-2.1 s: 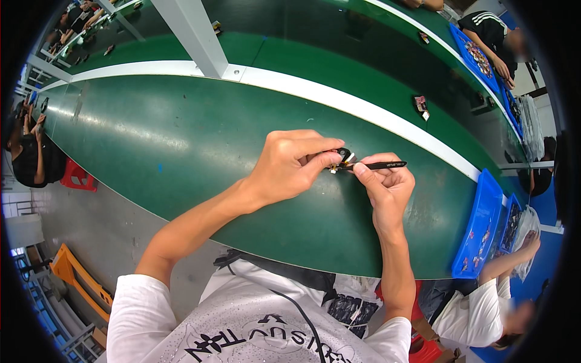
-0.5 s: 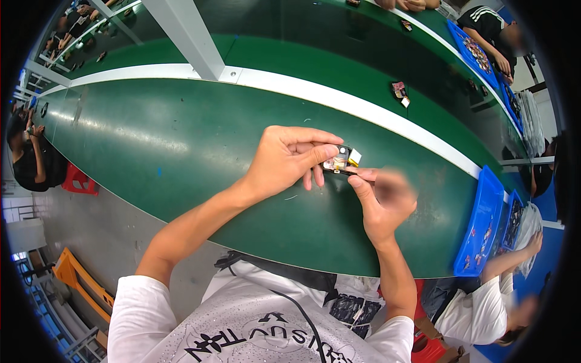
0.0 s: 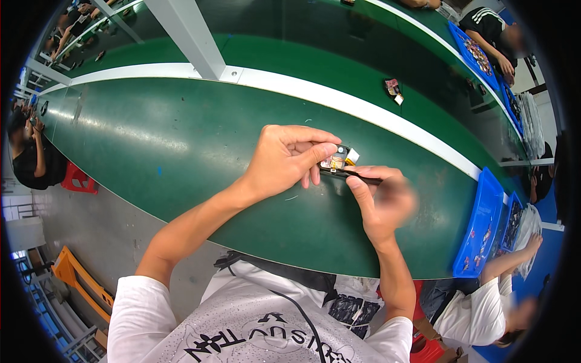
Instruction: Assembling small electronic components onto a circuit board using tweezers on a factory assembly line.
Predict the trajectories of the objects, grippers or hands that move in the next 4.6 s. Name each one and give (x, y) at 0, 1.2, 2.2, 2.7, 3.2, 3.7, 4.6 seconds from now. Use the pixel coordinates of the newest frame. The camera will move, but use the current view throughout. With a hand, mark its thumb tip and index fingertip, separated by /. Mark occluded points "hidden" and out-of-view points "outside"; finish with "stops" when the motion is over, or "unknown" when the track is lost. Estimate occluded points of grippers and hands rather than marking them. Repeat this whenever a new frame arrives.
black tweezers: (361, 179) (365, 181) (361, 174) (386, 166) (373, 167) (373, 164) (380, 173)
small black circuit module with battery: (337, 160) (344, 154) (271, 40) stops
small black circuit module with battery: (392, 89) (392, 89) (370, 83) (346, 162) (345, 159) (350, 159) (355, 162)
left hand: (330, 148)/(338, 143) (333, 137)/(335, 130) (363, 68)/(353, 67) (325, 141)/(327, 131) (329, 150)/(332, 140) (331, 155)/(336, 144) (333, 150)/(339, 145)
right hand: (351, 176)/(362, 170) (349, 175)/(359, 171) (346, 171)/(357, 166) (369, 164)/(378, 159) (355, 165)/(364, 161) (356, 164)/(362, 158) (357, 171)/(366, 166)

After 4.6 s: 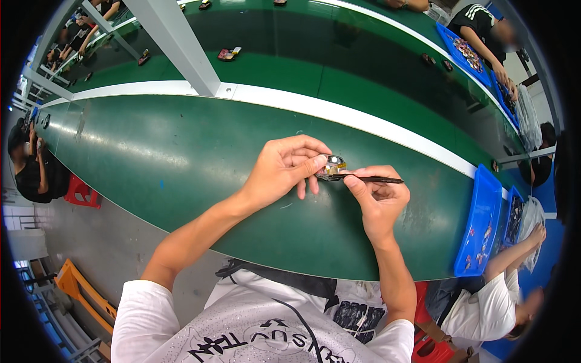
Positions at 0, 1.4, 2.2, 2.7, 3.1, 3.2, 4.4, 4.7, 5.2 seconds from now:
black tweezers: (369, 179) (365, 183) (360, 189) (354, 191) (349, 192) (353, 190) (360, 175) (369, 175) (366, 172)
small black circuit module with battery: (332, 167) (330, 167) (329, 167) (324, 167) (326, 169) (328, 164) (272, 51) stops
small black circuit module with battery: hidden hidden hidden hidden hidden hidden (283, 166) (292, 160) (329, 157)
left hand: (322, 159)/(328, 154) (320, 158)/(328, 153) (321, 158)/(327, 153) (322, 167)/(325, 156) (317, 158)/(320, 150) (316, 154)/(318, 146) (284, 159)/(280, 147) (289, 154)/(284, 149) (320, 150)/(323, 146)
right hand: (346, 178)/(355, 173) (342, 180)/(351, 177) (338, 184)/(347, 181) (333, 187)/(341, 184) (333, 187)/(342, 183) (335, 186)/(345, 181) (342, 172)/(353, 167) (352, 170)/(363, 165) (349, 170)/(355, 166)

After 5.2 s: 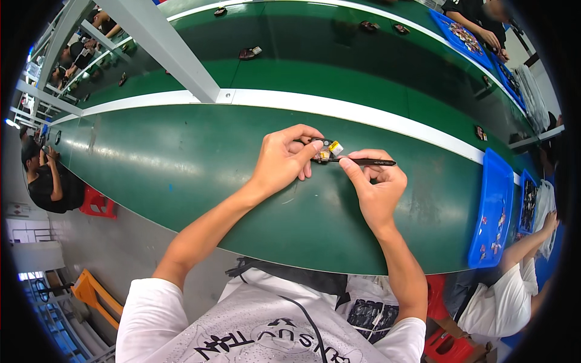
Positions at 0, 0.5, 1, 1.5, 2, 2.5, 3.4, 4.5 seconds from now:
black tweezers: (363, 162) (358, 162) (359, 159) (360, 159) (365, 163) (362, 167) (358, 171) (352, 177)
right hand: (346, 161)/(351, 156) (343, 161)/(349, 157) (345, 160)/(350, 155) (347, 160)/(350, 155) (345, 164)/(353, 160) (341, 166)/(348, 162) (339, 168)/(346, 164) (335, 173)/(341, 170)

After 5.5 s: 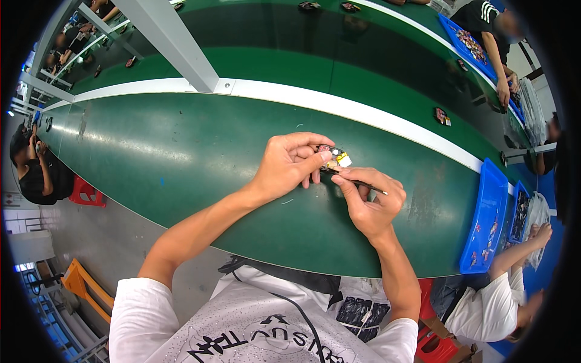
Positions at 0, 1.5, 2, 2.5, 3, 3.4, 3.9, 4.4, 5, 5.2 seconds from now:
black tweezers: (357, 181) (366, 176) (365, 175) (366, 174) (360, 177) (360, 188) (355, 189) (363, 175) (350, 179) (350, 178)
small black circuit module with battery: (333, 158) (337, 154) (337, 155) (336, 155) (335, 157) (334, 157) (332, 159) (305, 77) (257, 53) (257, 53)
small black circuit module with battery: (441, 116) (441, 116) (441, 116) (441, 116) (441, 116) (441, 116) (441, 116) (441, 116) (400, 95) (395, 94)
left hand: (326, 154)/(332, 145) (328, 160)/(337, 141) (329, 160)/(336, 142) (327, 160)/(336, 143) (325, 159)/(334, 147) (326, 155)/(334, 145) (325, 157)/(332, 147) (300, 74)/(303, 70) (379, 79)/(368, 81) (370, 74)/(361, 79)
right hand: (337, 176)/(344, 173) (346, 170)/(354, 166) (346, 170)/(354, 166) (346, 169)/(355, 165) (341, 171)/(350, 168) (339, 176)/(344, 177) (337, 177)/(339, 178) (346, 169)/(355, 167) (338, 172)/(347, 172) (337, 174)/(347, 172)

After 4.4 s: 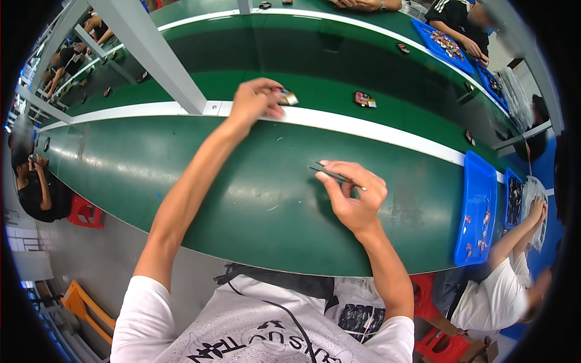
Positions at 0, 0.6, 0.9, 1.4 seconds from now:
black tweezers: (339, 177) (327, 182) (327, 182) (338, 171)
small black circuit module with battery: (284, 96) (241, 77) stops
small black circuit module with battery: (365, 100) (360, 100) (352, 100) (292, 148)
left hand: (279, 93)/(281, 89) (353, 91)/(343, 94) (344, 87)/(336, 92) (290, 130)/(299, 137)

